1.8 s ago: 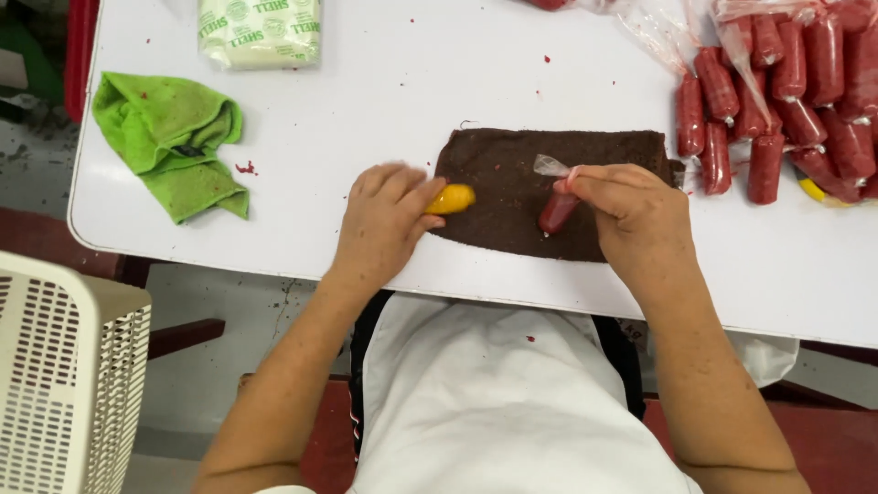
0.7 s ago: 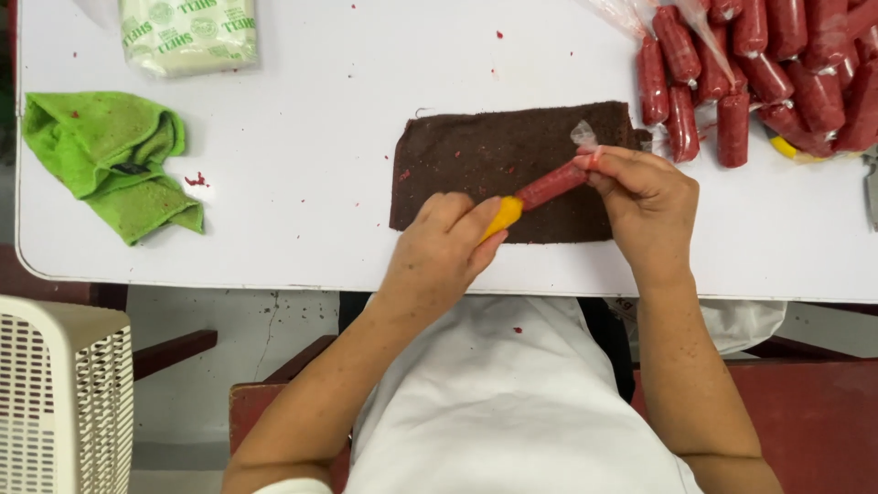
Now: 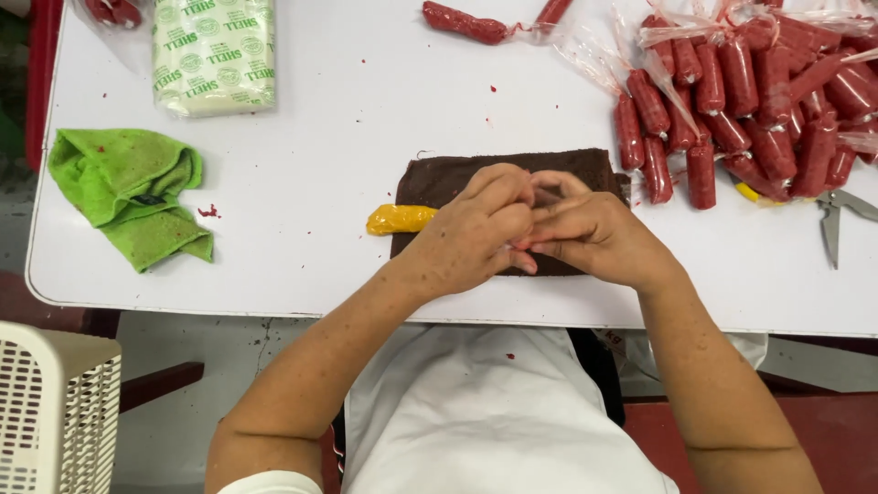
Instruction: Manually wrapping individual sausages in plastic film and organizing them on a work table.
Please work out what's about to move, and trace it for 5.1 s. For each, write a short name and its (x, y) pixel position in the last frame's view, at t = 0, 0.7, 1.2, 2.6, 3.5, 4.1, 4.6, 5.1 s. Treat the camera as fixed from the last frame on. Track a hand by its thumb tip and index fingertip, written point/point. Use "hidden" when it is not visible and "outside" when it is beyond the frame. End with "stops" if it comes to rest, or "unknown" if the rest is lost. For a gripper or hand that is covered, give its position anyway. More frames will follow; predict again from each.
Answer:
red sausage in plastic film: (528, 236) (513, 239) (758, 39) hidden hidden hidden hidden hidden
red sausage in plastic film: (464, 22) (464, 22) (481, 34) (565, 315) (557, 312) (515, 282) (480, 357) (499, 287)
left hand: (538, 269)/(521, 232) (526, 200)/(538, 199) (473, 42)/(467, 34) (652, 223)/(618, 265) (575, 259)/(561, 282) (465, 346)/(460, 374) (513, 330)/(513, 332) (537, 290)/(546, 278)
right hand: (528, 249)/(518, 239) (519, 222)/(507, 226) (679, 120)/(733, 47) (560, 263)/(542, 276) (547, 275)/(526, 289) (486, 346)/(475, 346) (542, 321)/(540, 318) (566, 253)/(560, 242)

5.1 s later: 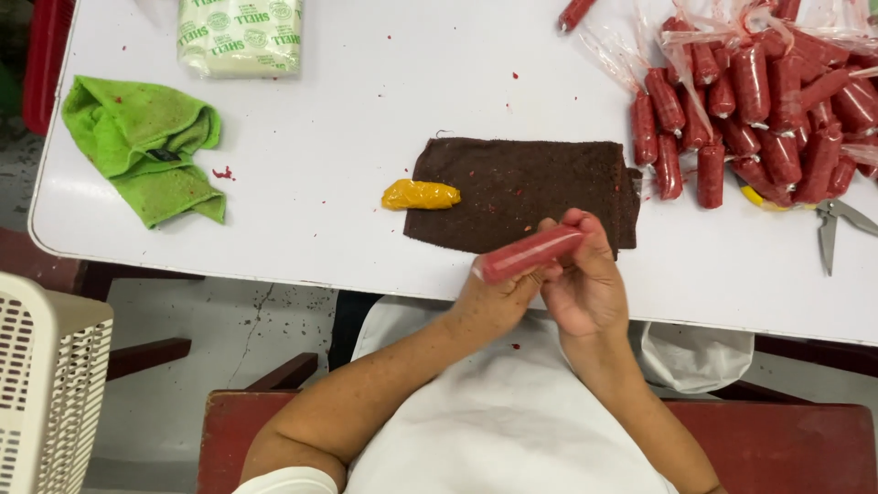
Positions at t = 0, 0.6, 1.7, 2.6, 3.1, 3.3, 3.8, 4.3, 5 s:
red sausage in plastic film: (530, 252) (538, 248) (491, 279) (429, 242) (327, 230) (277, 178) (479, 188) (586, 305) (549, 251)
left hand: (558, 265)/(565, 256) (555, 262)/(552, 224) (503, 292)/(493, 286) (438, 254)/(405, 263) (318, 236)/(340, 241) (296, 180)/(311, 190) (471, 242)/(473, 167) (619, 216)/(612, 238) (478, 298)/(496, 309)
right hand: (584, 235)/(579, 224) (567, 245)/(568, 224) (526, 261)/(535, 278) (438, 224)/(437, 207) outside outside (514, 179)/(510, 221) (588, 261)/(568, 283) (506, 294)/(509, 292)

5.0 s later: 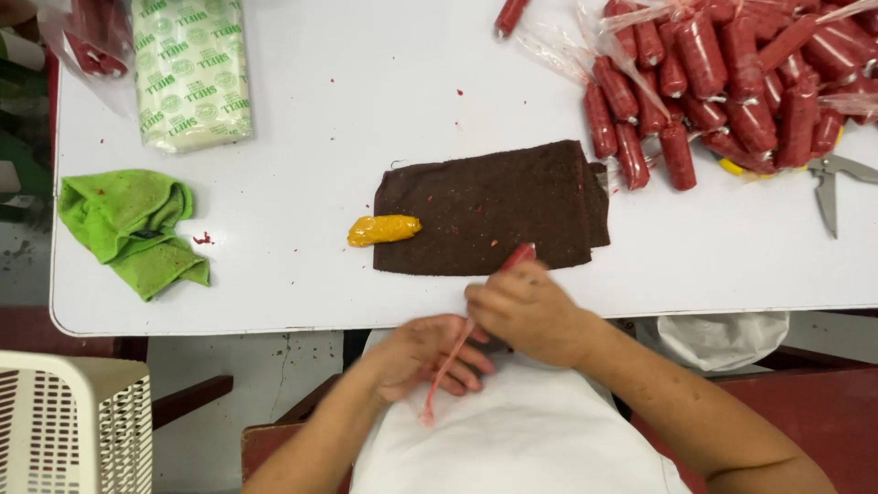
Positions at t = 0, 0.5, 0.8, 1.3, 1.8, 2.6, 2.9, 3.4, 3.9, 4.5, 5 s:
yellow wrapped hand tool: (384, 229) (384, 229) (384, 229) (384, 229) (384, 229) (384, 229) (384, 229) (384, 229) (384, 229) (396, 231) (482, 257)
red sausage in plastic film: (516, 262) (490, 360) (488, 265) (503, 264) (515, 258) (507, 253) (491, 260) (493, 262) (581, 135) (563, 159) (563, 159)
red sausage in plastic film: hidden hidden hidden hidden hidden hidden hidden hidden hidden (743, 59) (579, 213)
left hand: (451, 320)/(475, 326) (496, 319)/(506, 318) (519, 288)/(525, 303) (507, 253)/(505, 273) (529, 274)/(507, 256) (500, 239)/(497, 234) (499, 282)/(495, 253) (526, 235)/(521, 245) (393, 174)/(372, 131) (400, 242)/(386, 215) (490, 271)/(481, 230)
right hand: (479, 312)/(484, 309) (526, 340)/(525, 338) (522, 268)/(517, 271) (516, 264)/(513, 272) (519, 259)/(507, 252) (497, 258)/(506, 227) (498, 250)/(487, 236) (487, 266)/(488, 277) (586, 136)/(583, 127) (732, 91)/(758, 42) (606, 204)/(572, 170)

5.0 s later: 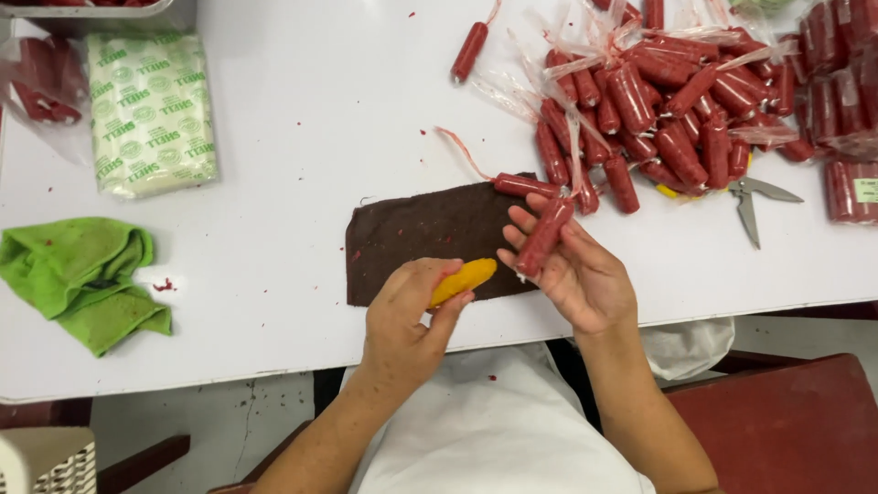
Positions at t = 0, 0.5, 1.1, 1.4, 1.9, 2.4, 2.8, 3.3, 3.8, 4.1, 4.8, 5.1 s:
yellow wrapped hand tool: (460, 281) (488, 270) (495, 265) (500, 264) (491, 270) (502, 272) (292, 267) (270, 252) (266, 250) (269, 252) (262, 238) (269, 258)
red sausage in plastic film: (469, 51) (469, 51) (469, 51) (469, 51) (469, 51) (469, 51) (469, 51) (469, 51) (454, 55) (456, 127) stops
red sausage in plastic film: (545, 235) (521, 237) (516, 237) (517, 238) (524, 242) (526, 239) (682, 150) hidden hidden hidden hidden hidden
left hand: (468, 294)/(457, 256) (490, 293)/(492, 272) (496, 290)/(498, 267) (501, 290)/(506, 269) (495, 293)/(494, 271) (501, 289)/(500, 261) (302, 263)/(286, 250) (271, 253)/(259, 240) (264, 249)/(256, 238) (268, 251)/(259, 240) (261, 249)/(251, 239) (250, 284)/(233, 260)
right hand: (567, 225)/(535, 196) (520, 248)/(522, 210) (518, 239)/(517, 214) (517, 240)/(521, 216) (524, 234)/(537, 222) (524, 237)/(522, 217) (656, 181)/(664, 150) (599, 86)/(599, 68) (462, 76)/(438, 38) (507, 122)/(517, 16) outside (538, 426)/(509, 409)

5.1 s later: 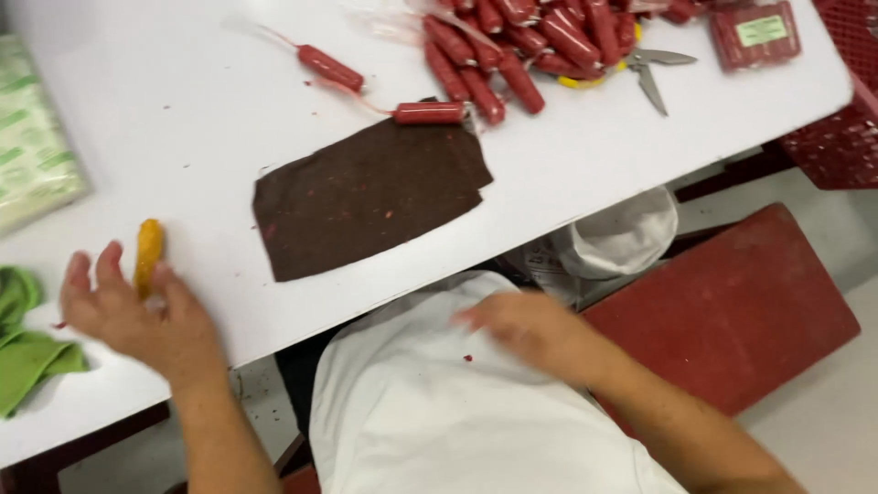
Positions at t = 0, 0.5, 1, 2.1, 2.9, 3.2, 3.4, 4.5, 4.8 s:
yellow-handled scissors: (637, 59) (637, 59) (637, 59) (637, 59) (637, 59) (637, 59) (637, 59) (782, 7) outside
white bag: (615, 233) (634, 233) hidden (459, 276) (432, 291) (420, 292) (408, 297) stops
left hand: (155, 268)/(119, 243) (198, 274)/(176, 258) (198, 272)/(186, 259) (439, 294)/(418, 279) (406, 334)/(406, 349) (424, 324)/(413, 326) (440, 321)/(434, 316) (428, 317)/(426, 325) (431, 314)/(431, 321)
right hand: (499, 331)/(466, 323) (576, 237)/(583, 220) (467, 189)/(464, 186) (497, 283)/(498, 275) (470, 246)/(479, 218) (486, 241)/(501, 210) (565, 269)/(556, 253) (811, 29)/outside outside

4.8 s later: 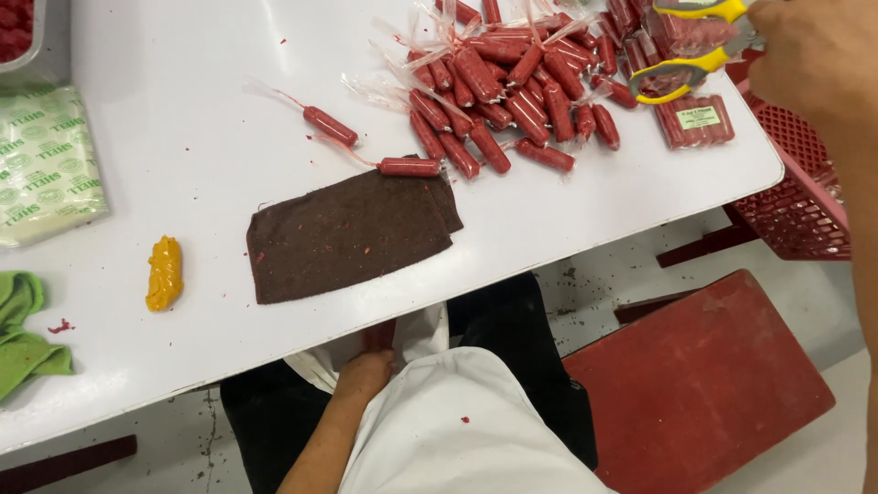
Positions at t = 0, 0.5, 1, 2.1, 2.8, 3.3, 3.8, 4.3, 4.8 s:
yellow-handled scissors: (744, 37) (489, 368) (475, 375) (368, 350) (370, 343) (376, 340) (369, 345) (359, 337) (226, 247)
bunch of wrapped red sausages: hidden (594, 129) (594, 129) (623, 147) (641, 89) (574, 92) (597, 124) (565, 140) (499, 165)
left hand: (393, 364)/(393, 372) (445, 396)/(478, 375) (468, 418)/(475, 365) (406, 387)/(385, 357) (406, 380)/(389, 357) (412, 377)/(394, 355) (389, 389)/(369, 362) (373, 377)/(352, 348) (266, 284)/(238, 260)
right hand: (769, 61)/(760, 31) (493, 331)/(454, 327) (462, 331)/(448, 326) (619, 162)/(624, 142) (616, 100)/(625, 77) (548, 111)/(575, 87) (582, 130)/(584, 108) (563, 144)/(549, 127) (489, 190)/(496, 153)

